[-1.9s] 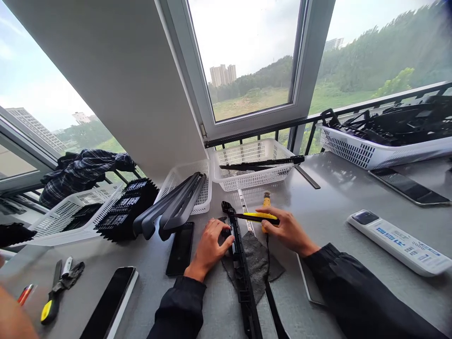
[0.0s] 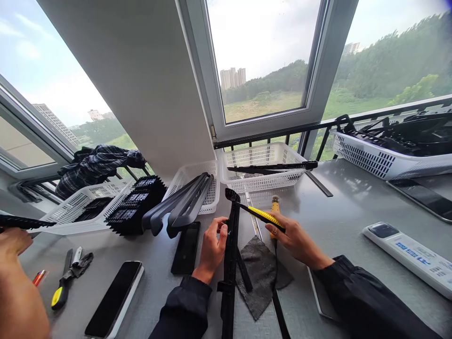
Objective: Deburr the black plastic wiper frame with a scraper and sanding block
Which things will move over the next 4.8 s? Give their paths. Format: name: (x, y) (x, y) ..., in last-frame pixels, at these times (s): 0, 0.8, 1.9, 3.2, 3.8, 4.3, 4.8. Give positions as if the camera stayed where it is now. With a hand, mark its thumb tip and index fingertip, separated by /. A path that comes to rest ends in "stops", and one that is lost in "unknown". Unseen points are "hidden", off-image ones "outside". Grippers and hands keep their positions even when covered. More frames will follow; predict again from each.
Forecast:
yellow and black scraper knife: (263, 216) (261, 219) (264, 221) (257, 230) (261, 229) (264, 224) (265, 223)
right hand: (265, 224)/(257, 216) (263, 227)/(255, 220) (265, 228)/(257, 221) (260, 237)/(253, 228) (263, 235)/(258, 231) (268, 228)/(260, 227) (267, 228)/(260, 222)

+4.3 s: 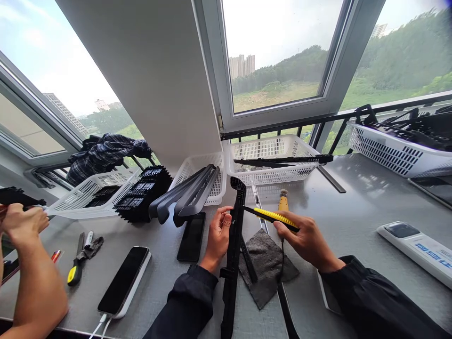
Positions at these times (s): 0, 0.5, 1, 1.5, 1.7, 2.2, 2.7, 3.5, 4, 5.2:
black plastic wiper frame: (234, 250) (234, 250) (232, 249) (231, 247) (232, 246) (239, 237) (246, 239) (234, 245) (234, 232) (236, 218)
yellow and black scraper knife: (271, 217) (272, 216) (268, 230) (266, 231) (267, 228) (270, 220) (268, 222) (271, 222) (272, 217) (271, 215)
left hand: (231, 213)/(234, 211) (231, 214)/(234, 211) (227, 211)/(229, 209) (219, 210)/(217, 206) (221, 210)/(228, 215) (233, 215)/(232, 205) (231, 215)/(227, 206) (227, 211)/(232, 205) (231, 213)/(237, 222) (229, 210)/(237, 228)
right hand: (275, 221)/(267, 219) (274, 221)/(267, 215) (271, 234)/(260, 229) (271, 237)/(261, 232) (269, 232)/(262, 230) (275, 225)/(267, 224) (273, 227)/(266, 226) (274, 227)/(267, 226) (274, 223)/(267, 220) (272, 220)/(265, 214)

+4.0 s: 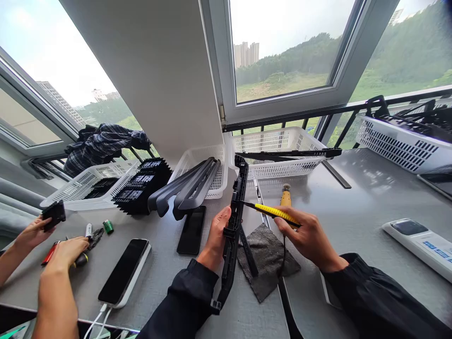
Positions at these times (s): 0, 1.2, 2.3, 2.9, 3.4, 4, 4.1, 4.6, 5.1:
black plastic wiper frame: (234, 226) (236, 212) (235, 204) (233, 203) (235, 204) (235, 203) (235, 204) (235, 203) (236, 197)
yellow and black scraper knife: (273, 212) (272, 210) (267, 218) (266, 217) (269, 221) (270, 218) (268, 219) (269, 224) (270, 218)
left hand: (232, 207)/(237, 217) (229, 204)/(237, 222) (225, 203)/(238, 220) (223, 201)/(238, 218) (223, 202)/(235, 221) (227, 203)/(240, 217) (228, 204)/(240, 216) (228, 203)/(241, 216) (232, 206)/(240, 214)
right hand: (276, 218)/(268, 215) (273, 215)/(267, 209) (271, 223)/(261, 216) (266, 225)/(261, 218) (267, 226)/(262, 220) (269, 225)/(263, 220) (268, 225)/(262, 218) (268, 229)/(261, 225) (271, 224)/(265, 220)

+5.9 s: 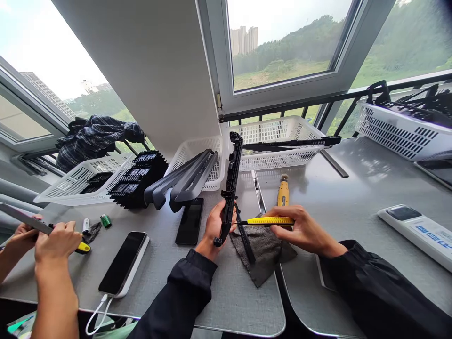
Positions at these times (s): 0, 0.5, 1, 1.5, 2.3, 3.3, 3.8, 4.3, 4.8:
black plastic wiper frame: (231, 187) (230, 188) (229, 179) (223, 178) (224, 176) (228, 175) (229, 173) (231, 174) (234, 173)
yellow and black scraper knife: (268, 220) (268, 216) (267, 209) (270, 206) (267, 211) (265, 210) (266, 211) stops
left hand: (228, 196)/(235, 203) (228, 198)/(235, 203) (230, 200)/(239, 199) (231, 199)/(235, 207) (228, 197)/(231, 217) (231, 200)/(231, 210) stops
right hand: (271, 226)/(261, 226) (271, 220)/(265, 220) (270, 214)/(265, 213) (272, 211)/(266, 211) (269, 216)/(262, 212) stops

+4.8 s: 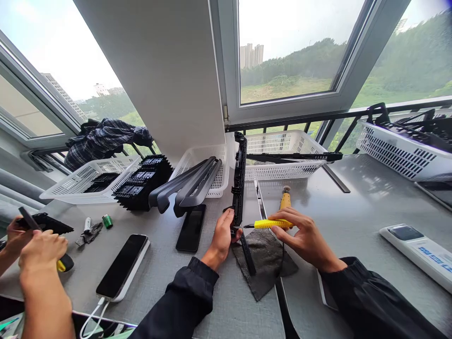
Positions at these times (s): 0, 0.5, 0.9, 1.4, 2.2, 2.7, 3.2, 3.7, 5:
black plastic wiper frame: (239, 182) (242, 181) (240, 181) (239, 180) (225, 182) (225, 181) (226, 180) (227, 179) (231, 177)
right hand: (272, 224)/(268, 224) (271, 222)/(268, 224) (273, 221)/(269, 222) (269, 224)/(265, 224) (266, 232)/(257, 230) (265, 232)/(256, 230) (265, 231)/(256, 229) (268, 226)/(259, 223) (272, 228)/(261, 225)

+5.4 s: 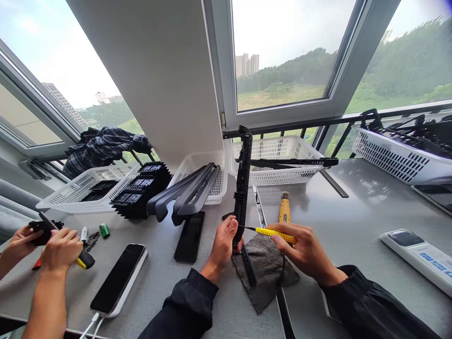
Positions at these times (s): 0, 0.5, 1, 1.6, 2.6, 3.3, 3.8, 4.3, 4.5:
black plastic wiper frame: (243, 184) (251, 185) (245, 196) (244, 207) (241, 206) (244, 208) (245, 211) (243, 212) (240, 226)
yellow and black scraper knife: (272, 234) (281, 219) (277, 216) (275, 225) (277, 222) (275, 221) (273, 223) (275, 221) (272, 229)
left hand: (237, 218)/(239, 230) (249, 227)/(247, 231) (245, 236)/(250, 219) (246, 225)/(247, 230) (244, 223)/(244, 229) (249, 224)/(250, 232) (251, 226)/(252, 233) (248, 225)/(247, 226) (237, 218)/(243, 221)
right hand: (272, 234)/(264, 234) (282, 221)/(278, 223) (277, 219)/(275, 213) (276, 223)/(271, 223) (278, 221)/(275, 223) (278, 220)/(274, 223) (276, 220)/(273, 223) (277, 219)/(274, 224) (273, 224)/(272, 233)

